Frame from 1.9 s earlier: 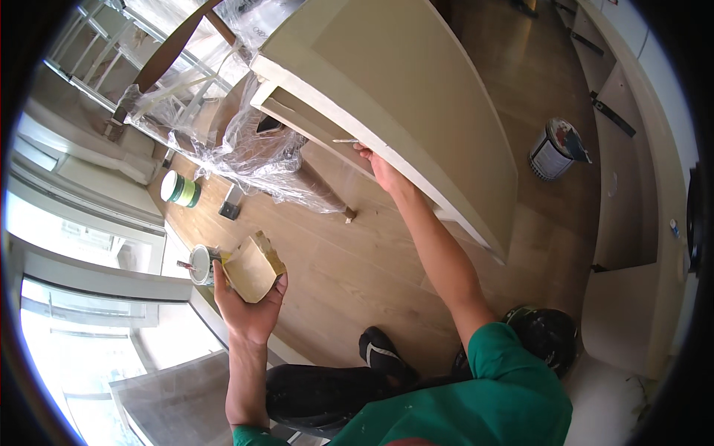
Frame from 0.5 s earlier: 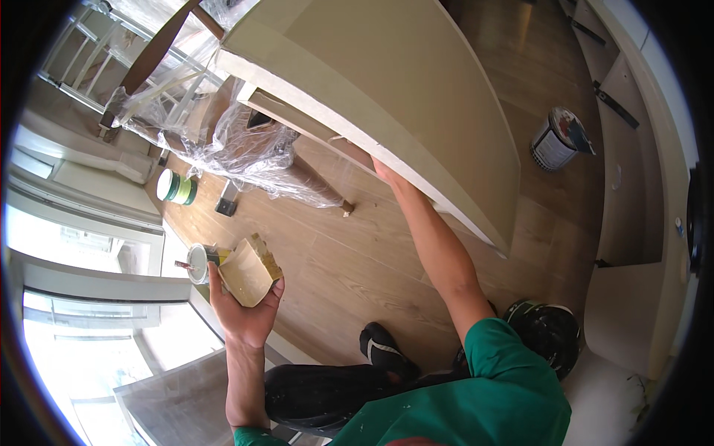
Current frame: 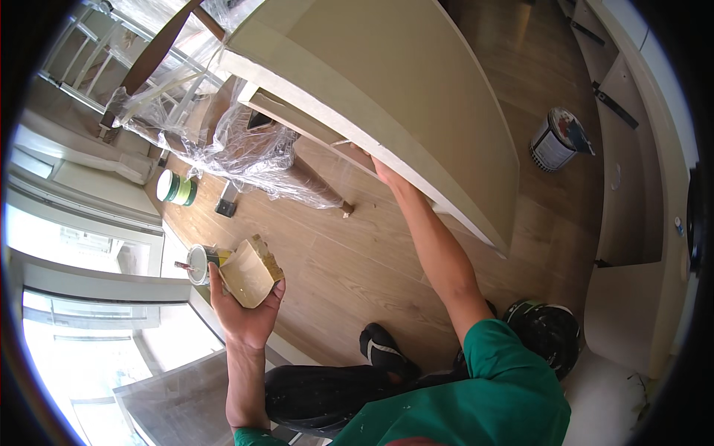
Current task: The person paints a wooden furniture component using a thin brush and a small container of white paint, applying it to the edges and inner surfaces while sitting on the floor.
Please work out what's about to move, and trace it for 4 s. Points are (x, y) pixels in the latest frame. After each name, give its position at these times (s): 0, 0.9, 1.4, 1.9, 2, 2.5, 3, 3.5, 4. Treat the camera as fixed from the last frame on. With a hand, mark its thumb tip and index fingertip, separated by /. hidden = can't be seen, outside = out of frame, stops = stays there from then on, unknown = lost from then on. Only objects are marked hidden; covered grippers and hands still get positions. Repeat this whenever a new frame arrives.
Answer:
thin red paintbrush: (344, 142) (335, 137) (327, 130) (328, 134) (333, 137) (335, 139) (351, 148) stops
right hand: (370, 127)/(371, 125) (351, 129)/(351, 126) (337, 128)/(338, 118) (338, 132)/(341, 118) (342, 133)/(345, 119) (344, 136)/(347, 121) (358, 145)/(360, 132) stops

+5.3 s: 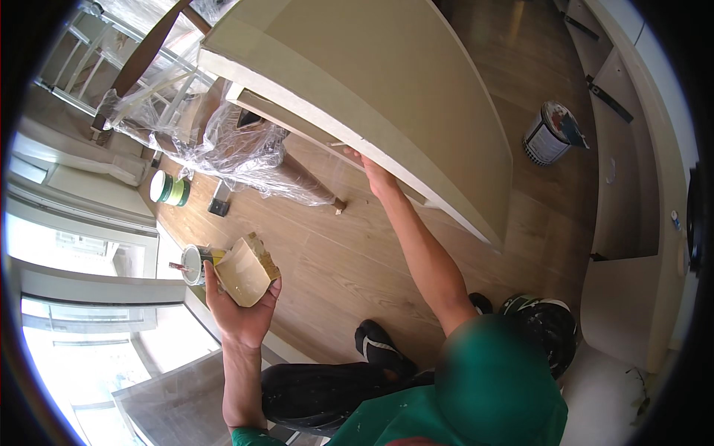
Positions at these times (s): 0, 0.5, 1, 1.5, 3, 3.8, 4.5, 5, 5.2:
small cardboard paint container: hidden (246, 270) (245, 269) (245, 270) (258, 267) (284, 285) (251, 275) stops
thin red paintbrush: (339, 144) (339, 145) (340, 146) (341, 148) (376, 191) (299, 256) (249, 245) stops
right hand: (356, 139)/(353, 136) (357, 138)/(354, 136) (365, 135)/(362, 133) (367, 135)/(364, 134) (338, 188)/(328, 181) (274, 217)/(253, 190) (271, 133)/(312, 86) (283, 135)/(328, 97) (288, 136)/(332, 103)

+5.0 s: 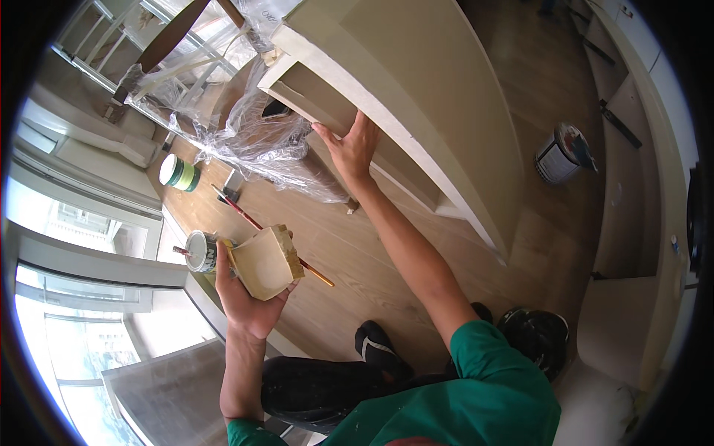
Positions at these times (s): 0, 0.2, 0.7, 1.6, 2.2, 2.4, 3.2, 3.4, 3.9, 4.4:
small cardboard paint container: (266, 263) (265, 262) (266, 262) (272, 260) (271, 258) (272, 250) (274, 250) (273, 253) (272, 252) (243, 259)
thin red paintbrush: (270, 234) (270, 234) (271, 234) (276, 232) (262, 239) (259, 235) (262, 239) (262, 241) (262, 240) (234, 239)
left hand: (220, 243)/(270, 228) (220, 243)/(271, 227) (218, 244)/(273, 229) (222, 245)/(275, 228) (219, 243)/(270, 223) (219, 239)/(262, 214) (220, 239)/(261, 214) (218, 241)/(259, 216) (219, 239)/(262, 214) (190, 255)/(232, 225)
right hand: (309, 129)/(356, 97) (314, 130)/(359, 103) (335, 142)/(377, 121) (358, 203)/(353, 190) (348, 149)/(345, 145) (340, 117)/(335, 113) (361, 140)/(353, 134) (375, 139)/(369, 132) (407, 200)/(403, 195) (360, 66)/outside

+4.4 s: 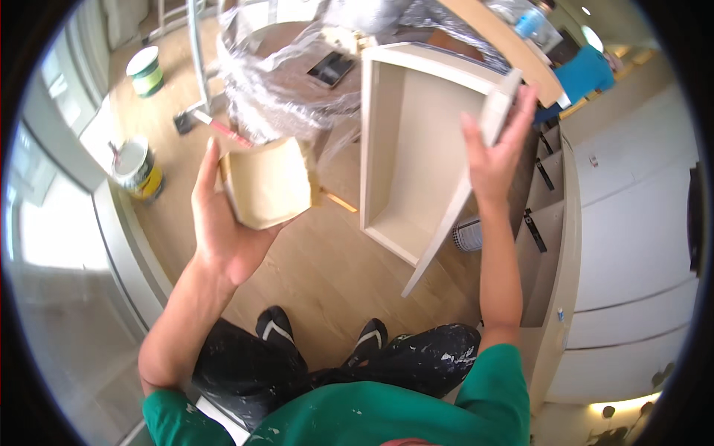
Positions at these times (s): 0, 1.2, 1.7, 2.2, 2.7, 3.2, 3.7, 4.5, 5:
small cardboard paint container: (269, 183) (264, 190) (262, 188) (244, 177) (220, 160) (237, 141) (219, 156) (312, 196) (339, 228)
thin red paintbrush: (273, 158) (270, 169) (267, 170) (256, 169) (257, 165) (280, 149) (258, 162) (334, 210) (351, 223)
left hand: (209, 147)/(271, 146) (217, 152)/(274, 153) (215, 155)/(273, 154) (213, 147)/(247, 145) (209, 144)/(239, 136) (207, 117)/(247, 116) (191, 130)/(227, 131) (302, 159)/(327, 177) (328, 191)/(355, 213)
right hand: (464, 115)/(529, 85) (444, 123)/(507, 76) (462, 137)/(520, 86) (472, 300)/(484, 291) (411, 336)/(423, 322) (405, 348)/(408, 338) (408, 350)/(409, 341) (419, 343)/(428, 338) (424, 345)/(439, 339)

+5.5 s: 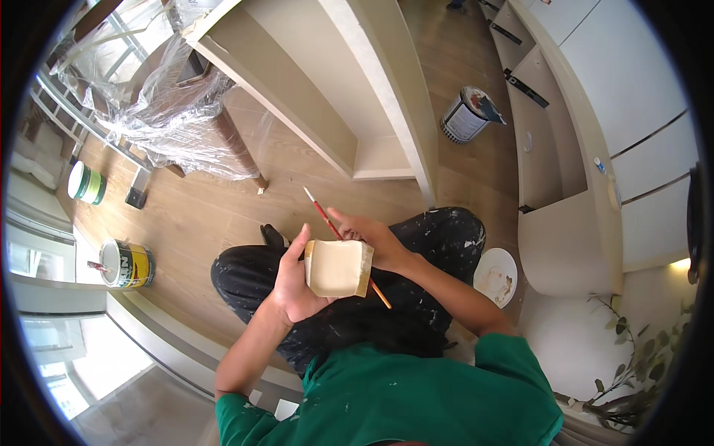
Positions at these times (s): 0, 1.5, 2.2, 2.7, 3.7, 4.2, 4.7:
small cardboard paint container: (337, 269) (302, 189) (288, 192) (278, 194) stops
thin red paintbrush: (345, 244) (365, 181) (390, 197) (368, 152) (358, 162) stops
left hand: (302, 226)/(352, 241) (270, 172)/(307, 169) (257, 179)/(289, 173) (247, 186)/(271, 178) stops
right hand: (345, 250)/(333, 213) (337, 186)/(333, 180) (360, 192)/(355, 185) (356, 162)/(359, 163) (361, 162)/(365, 166) (363, 162)/(364, 164) (357, 167)/(360, 166)

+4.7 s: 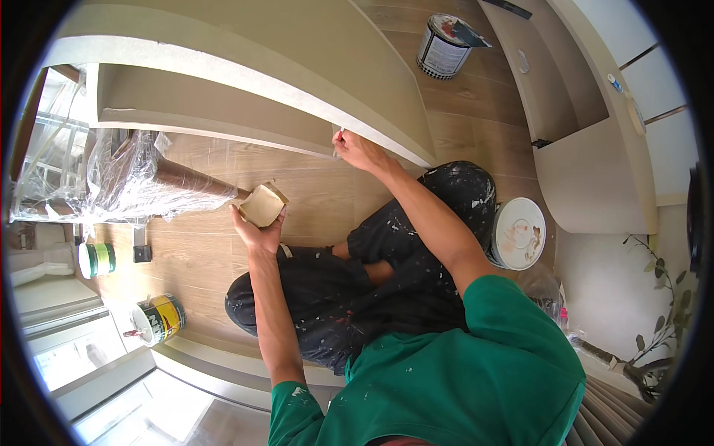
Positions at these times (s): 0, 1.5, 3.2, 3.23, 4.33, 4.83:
small cardboard paint container: (262, 205) (263, 206) (263, 206) (263, 206) (279, 196) (272, 196)
thin red paintbrush: (338, 139) (338, 139) (337, 138) (337, 138) (315, 159) (333, 146)
left hand: (231, 206)/(251, 190) (231, 206)/(252, 189) (231, 206)/(253, 189) (231, 206)/(253, 189) (240, 193)/(274, 176) (233, 197)/(265, 177)
right hand: (337, 143)/(340, 140) (336, 144)/(339, 141) (337, 140)/(344, 142) (336, 141)/(343, 143) (288, 189)/(284, 184) (302, 171)/(299, 168)

